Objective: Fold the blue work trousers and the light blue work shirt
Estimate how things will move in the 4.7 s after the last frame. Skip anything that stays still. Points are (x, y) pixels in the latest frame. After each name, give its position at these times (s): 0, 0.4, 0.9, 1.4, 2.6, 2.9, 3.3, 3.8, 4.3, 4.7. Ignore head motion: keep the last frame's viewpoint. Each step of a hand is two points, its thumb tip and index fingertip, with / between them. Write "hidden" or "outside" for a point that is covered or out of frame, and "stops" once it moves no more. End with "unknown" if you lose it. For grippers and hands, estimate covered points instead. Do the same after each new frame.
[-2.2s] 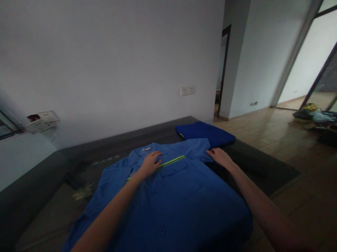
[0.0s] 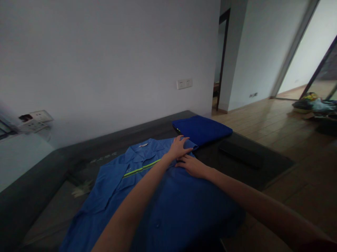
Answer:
left hand: (191, 149)/(189, 138) (190, 144)/(194, 142) (167, 146)/(168, 141) (178, 138)/(174, 140) (185, 152)/(185, 146) (185, 151)/(186, 145) (181, 152)/(182, 146) (190, 160)/(190, 151) (192, 163)/(191, 151) (182, 162)/(188, 156)
right hand: (182, 167)/(175, 167) (184, 167)/(176, 166) (188, 153)/(184, 151) (194, 158)/(189, 151) (197, 156)/(193, 157) (197, 157)/(193, 158) (193, 153)/(194, 155) (195, 160)/(192, 154) (198, 156)/(197, 155) (192, 159)/(194, 155)

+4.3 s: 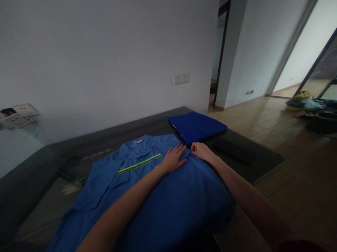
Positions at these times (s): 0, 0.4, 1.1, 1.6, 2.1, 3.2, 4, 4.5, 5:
light blue work shirt: (151, 182) (151, 182) (150, 183) (149, 183) (149, 183) (152, 190) (150, 187) (147, 176) (146, 174)
left hand: (186, 160)/(186, 147) (177, 158)/(183, 153) (184, 151)/(187, 148) (185, 166)/(187, 155) (176, 158)/(174, 148) (93, 165)/(89, 169) (99, 165)/(92, 169) (98, 155)/(96, 158) (103, 154)/(101, 149)
right hand: (193, 153)/(192, 151) (187, 156)/(189, 151) (190, 151)/(190, 150) (190, 149)/(186, 146) (185, 165)/(184, 152) (175, 137)/(174, 135) (173, 139)/(174, 136) (168, 132)/(168, 129) (166, 131)/(166, 125)

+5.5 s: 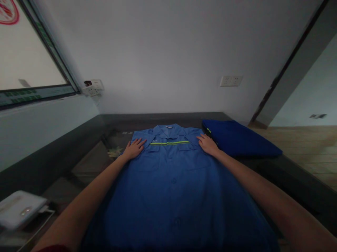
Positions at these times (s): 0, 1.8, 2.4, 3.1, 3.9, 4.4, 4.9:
right hand: (200, 141)/(197, 137) outside (277, 250)/outside (264, 200)/(264, 196) (280, 246)/outside (277, 247)/outside (268, 236)/outside

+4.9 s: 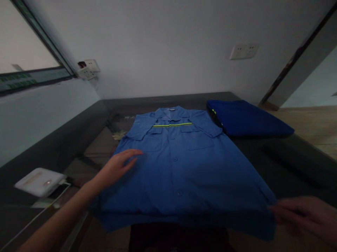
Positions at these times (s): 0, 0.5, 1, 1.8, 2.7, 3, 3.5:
light blue work shirt: (175, 160) (171, 158) (169, 159) (158, 163) (177, 154) (179, 151) (191, 159)
left hand: (136, 159)/(142, 154) (93, 168)/(91, 171) (104, 226)/(107, 218) (98, 222)/(93, 226) (139, 125)/(135, 127) (143, 120)/(142, 120) (171, 106)/(170, 105)
right hand: (266, 205)/(279, 224) (164, 172)/(166, 174) (120, 191)/(120, 189) (108, 210)/(76, 199) (127, 220)/(118, 230) (150, 205)/(147, 214) (238, 204)/(222, 211)

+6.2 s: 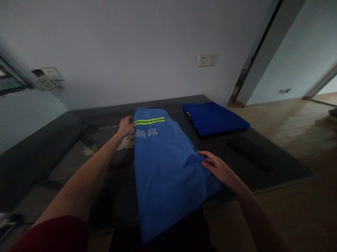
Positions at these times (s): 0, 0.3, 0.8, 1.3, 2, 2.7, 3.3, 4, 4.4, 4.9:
left hand: (135, 125)/(133, 119) (137, 203)/(151, 188) (149, 220)/(171, 206) (149, 245)/(167, 218) (141, 230)/(166, 213) (156, 218)/(163, 192) (148, 228)/(169, 220) (153, 234)/(172, 228) (154, 239)/(171, 232) (151, 156)/(156, 148)
right hand: (202, 161)/(197, 154) (212, 171)/(208, 160) (193, 155)/(189, 146) (206, 166)/(206, 155) (205, 190)/(204, 173) (193, 156)/(193, 150) (221, 179)/(220, 175) (222, 188)/(215, 188) (203, 165)/(195, 159) (171, 150)/(171, 139)

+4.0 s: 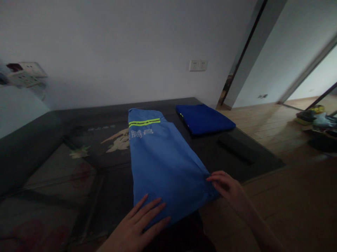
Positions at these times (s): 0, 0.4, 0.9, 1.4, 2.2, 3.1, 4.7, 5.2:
light blue work shirt: (162, 161) (164, 163) (162, 163) (163, 161) (163, 160) (167, 163) (188, 168) (168, 172)
left hand: (152, 229)/(170, 220) (152, 233)/(169, 224) (147, 155)/(151, 147) unknown
right hand: (214, 181)/(208, 181) (197, 160)/(190, 155) (166, 149)/(166, 138) (173, 147)/(174, 139) (185, 199)/(169, 185) (212, 196)/(190, 189) (254, 114)/(248, 113) (170, 134)/(172, 136)

